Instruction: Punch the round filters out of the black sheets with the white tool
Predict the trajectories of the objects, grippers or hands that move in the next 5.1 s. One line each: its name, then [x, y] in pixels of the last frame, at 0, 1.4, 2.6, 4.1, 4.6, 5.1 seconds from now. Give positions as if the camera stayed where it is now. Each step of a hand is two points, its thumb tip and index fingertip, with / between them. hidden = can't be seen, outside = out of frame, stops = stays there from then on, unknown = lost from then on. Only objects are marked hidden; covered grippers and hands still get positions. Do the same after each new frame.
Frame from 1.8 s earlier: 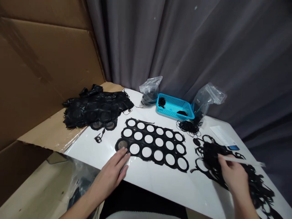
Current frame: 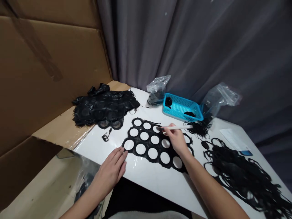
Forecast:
white pen-shaped tool: [176, 128] [197, 140] [189, 135] [179, 130] [169, 138] [178, 122]
thin black ring: hidden hidden hidden [168, 128] [167, 128] [168, 122]
left hand: [126, 162]/[129, 154] [182, 150]/[187, 142] [176, 150]/[177, 141] [165, 145]/[166, 135] [163, 146]/[165, 135] [160, 144]/[161, 132]
right hand: [166, 127]/[165, 132] [189, 137]/[187, 138] [180, 134]/[179, 136] [169, 131]/[169, 133] [168, 134]/[166, 133] [172, 122]/[174, 126]

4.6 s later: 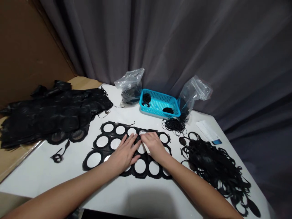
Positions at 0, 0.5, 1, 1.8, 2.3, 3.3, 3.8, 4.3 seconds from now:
white pen-shaped tool: [145, 145] [153, 125] [141, 134] [151, 118] [128, 132] [118, 129] [116, 133] [134, 114]
thin black ring: [143, 133] [142, 126] hidden hidden hidden hidden hidden hidden
thin black ring: hidden hidden [131, 133] [140, 123] hidden hidden hidden hidden
thin black ring: hidden hidden hidden hidden hidden [105, 131] [105, 132] [123, 120]
left hand: [139, 154]/[141, 141] [134, 153]/[135, 139] [129, 153]/[130, 141] [123, 153]/[123, 139] [117, 153]/[117, 140] [111, 152]/[109, 140] [111, 152]/[110, 140] [106, 154]/[106, 145]
right hand: [144, 140]/[141, 139] [147, 126]/[149, 130] [132, 137]/[133, 139] [142, 120]/[145, 124] [119, 136]/[120, 138] [108, 133]/[111, 135] [107, 137]/[107, 139] [125, 115]/[128, 119]

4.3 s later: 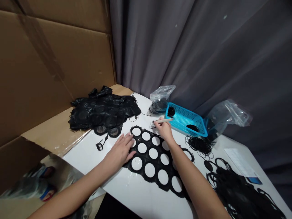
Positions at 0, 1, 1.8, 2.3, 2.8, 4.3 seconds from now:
white pen-shaped tool: [163, 121] [137, 153] [165, 139] [166, 139] [156, 151] [163, 167]
thin black ring: hidden [131, 144] [147, 146] [152, 142] hidden hidden
left hand: [135, 151]/[136, 143] [130, 162]/[132, 151] [147, 148]/[149, 131] [140, 154]/[142, 148] [139, 167]/[142, 155] [148, 171]/[154, 160]
right hand: [155, 121]/[157, 125] [132, 150]/[130, 152] [151, 145]/[157, 147] [153, 142]/[157, 145] [145, 152]/[147, 156] [156, 161]/[155, 163]

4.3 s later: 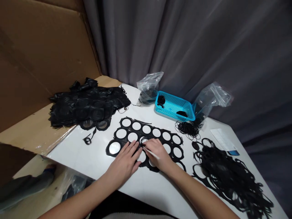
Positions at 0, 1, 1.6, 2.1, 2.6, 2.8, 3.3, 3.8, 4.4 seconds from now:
white pen-shaped tool: [151, 153] [156, 145] [174, 130] [169, 145] [166, 150] [162, 155] [193, 134] [182, 148] [176, 158]
thin black ring: [144, 142] [145, 142] [165, 127] hidden hidden hidden hidden hidden hidden
thin black ring: hidden hidden hidden [156, 143] [156, 143] [154, 143] [180, 132] hidden hidden
left hand: [139, 159]/[143, 148] [138, 159]/[143, 148] [138, 158]/[143, 149] [150, 162]/[155, 151] [150, 162]/[155, 151] [149, 161]/[155, 151] [151, 158]/[152, 151] [161, 164]/[166, 152] [159, 164]/[167, 153]
right hand: [145, 149]/[144, 151] [146, 145]/[150, 150] [166, 128]/[167, 132] [157, 147]/[160, 150] [157, 149]/[158, 153] [161, 145]/[157, 145] [185, 132]/[185, 136] [171, 149]/[173, 152] [169, 153]/[168, 156]

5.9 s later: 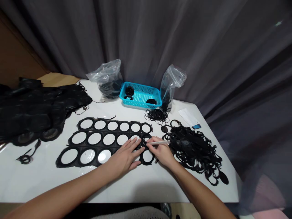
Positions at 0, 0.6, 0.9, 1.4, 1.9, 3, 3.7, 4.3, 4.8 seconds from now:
white pen-shaped tool: [157, 143] [164, 134] [166, 134] [157, 142] [159, 137] [162, 161] [174, 140] [149, 157] [146, 164]
thin black ring: [146, 141] [147, 141] [150, 140] [146, 141] [153, 132] hidden hidden hidden hidden
thin black ring: hidden hidden hidden hidden hidden [149, 158] [167, 136] hidden hidden
left hand: [139, 161]/[145, 148] [147, 147]/[152, 128] [146, 141]/[149, 130] [140, 158]/[144, 147] [139, 158]/[144, 148] [140, 179]/[146, 165] [140, 178]/[146, 166] [131, 186]/[133, 169] [130, 184]/[133, 168]
right hand: [149, 142]/[150, 146] [153, 142]/[158, 142] [156, 139]/[162, 140] [147, 143]/[151, 147] [158, 135]/[156, 137] [150, 162]/[153, 167] [171, 140]/[168, 142] [136, 162]/[140, 164] [135, 167]/[137, 172]

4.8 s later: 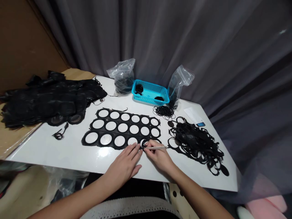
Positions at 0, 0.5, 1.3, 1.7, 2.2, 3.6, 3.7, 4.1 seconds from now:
white pen-shaped tool: [156, 148] [170, 120] [145, 143] [141, 149] [152, 115] [130, 139] [140, 122] [132, 123]
thin black ring: [144, 144] [163, 122] hidden hidden hidden hidden hidden hidden
thin black ring: hidden hidden [131, 145] [131, 145] [143, 124] hidden hidden hidden
thin black ring: hidden hidden hidden hidden hidden [124, 137] [135, 122] [119, 132]
left hand: [140, 163]/[143, 151] [140, 164]/[143, 152] [129, 165]/[131, 152] [129, 165]/[131, 152] [126, 166]/[129, 153] [114, 164]/[118, 153] [114, 165]/[118, 153] [108, 148]/[112, 141]
right hand: [145, 149]/[147, 153] [164, 120]/[165, 123] [133, 147]/[137, 150] [133, 151]/[133, 155] [142, 120]/[146, 121] [130, 136]/[127, 139] [136, 122]/[137, 127] [121, 127]/[126, 127]

